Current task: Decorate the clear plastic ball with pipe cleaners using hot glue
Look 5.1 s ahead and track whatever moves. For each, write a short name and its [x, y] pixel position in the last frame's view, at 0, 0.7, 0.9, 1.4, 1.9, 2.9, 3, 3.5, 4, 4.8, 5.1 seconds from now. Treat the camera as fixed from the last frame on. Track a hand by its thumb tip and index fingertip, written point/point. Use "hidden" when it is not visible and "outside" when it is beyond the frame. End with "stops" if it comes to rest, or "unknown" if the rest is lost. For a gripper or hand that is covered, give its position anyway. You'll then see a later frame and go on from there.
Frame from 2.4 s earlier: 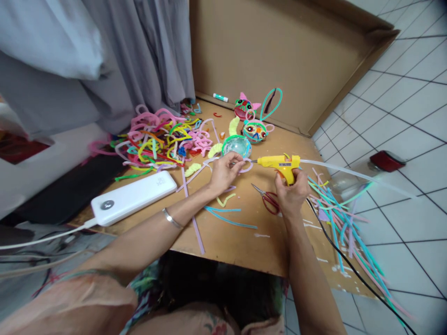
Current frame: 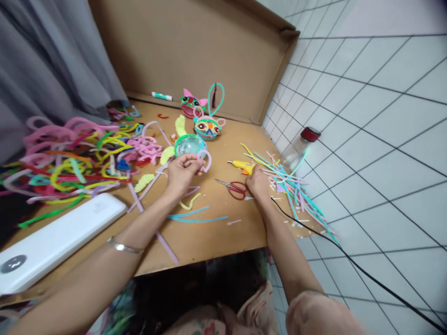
yellow hot glue gun: [245, 167] [248, 171] [267, 180] stops
pink pipe cleaner loop: [205, 161] [209, 164] [211, 166] [210, 166] [209, 162] [204, 160] [206, 159] [221, 155] [217, 159] [213, 161] [211, 162]
clear plastic ball with green trim and yellow ears: [190, 148] [190, 148] [190, 148] [190, 148] [190, 148] [190, 148] [190, 148] [197, 148] [207, 161] stops
left hand: [206, 161]/[200, 160] [208, 165]/[205, 163] [209, 166]/[207, 165] [210, 168]/[207, 165] [209, 161]/[204, 166] [203, 155]/[199, 162] [194, 150]/[192, 156] [204, 159]/[186, 138] [210, 174]/[203, 146] [204, 161]/[204, 163] [200, 161]/[201, 163]
right hand: [251, 176]/[253, 171] [268, 179]/[266, 173] [282, 181]/[278, 180] [301, 181]/[299, 182] [215, 176]/[213, 177] [212, 166]/[206, 167] [215, 164]/[208, 166] [225, 159]/[227, 162] [219, 162]/[222, 164] stops

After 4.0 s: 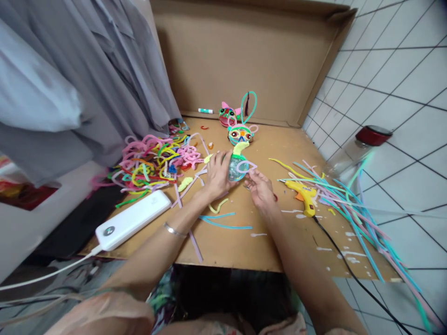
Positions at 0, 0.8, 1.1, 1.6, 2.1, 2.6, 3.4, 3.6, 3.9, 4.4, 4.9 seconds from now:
left hand: [239, 181]/[233, 153] [233, 168]/[233, 170] [229, 168]/[230, 170] [227, 169]/[227, 170] [229, 170]/[229, 171] [229, 171]/[230, 171] [232, 172]/[231, 172] [232, 172]/[231, 172] [233, 171]/[231, 169] [240, 172]/[235, 163] [236, 169]/[230, 162]

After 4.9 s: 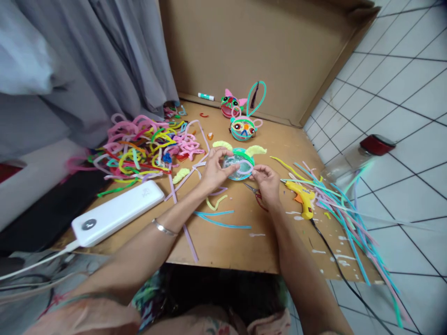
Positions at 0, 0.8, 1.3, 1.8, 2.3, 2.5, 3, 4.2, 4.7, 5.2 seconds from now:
left hand: [238, 165]/[232, 156] [243, 172]/[234, 157] [239, 171]/[235, 158] [239, 173]/[232, 158] stops

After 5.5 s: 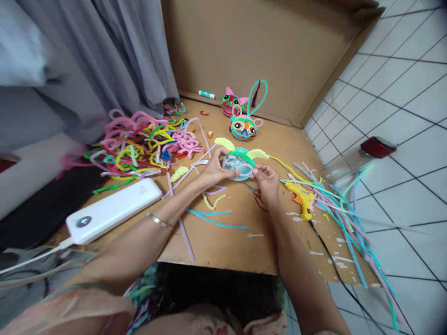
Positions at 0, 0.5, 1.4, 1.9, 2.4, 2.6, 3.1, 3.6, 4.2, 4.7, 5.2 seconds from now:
right hand: [252, 168]/[256, 168] [254, 168]/[252, 163] [250, 172]/[241, 164] [255, 169]/[253, 160] [252, 168]/[255, 167] stops

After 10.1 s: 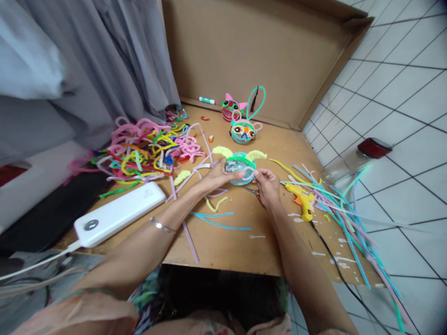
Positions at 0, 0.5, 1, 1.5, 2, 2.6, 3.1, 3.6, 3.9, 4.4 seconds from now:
left hand: [245, 173]/[236, 167] [243, 171]/[234, 168] [244, 172]/[231, 164] [244, 172]/[229, 163] [243, 171]/[236, 160] [246, 175]/[249, 168] [247, 176]/[246, 165] stops
right hand: [253, 171]/[257, 173] [252, 171]/[255, 173] [253, 171]/[256, 173] [258, 172]/[259, 173] [255, 172]/[258, 173] [255, 171]/[257, 173] [257, 168]/[255, 171] [254, 170]/[255, 171] [271, 180]/[270, 176] [295, 200]/[304, 204]

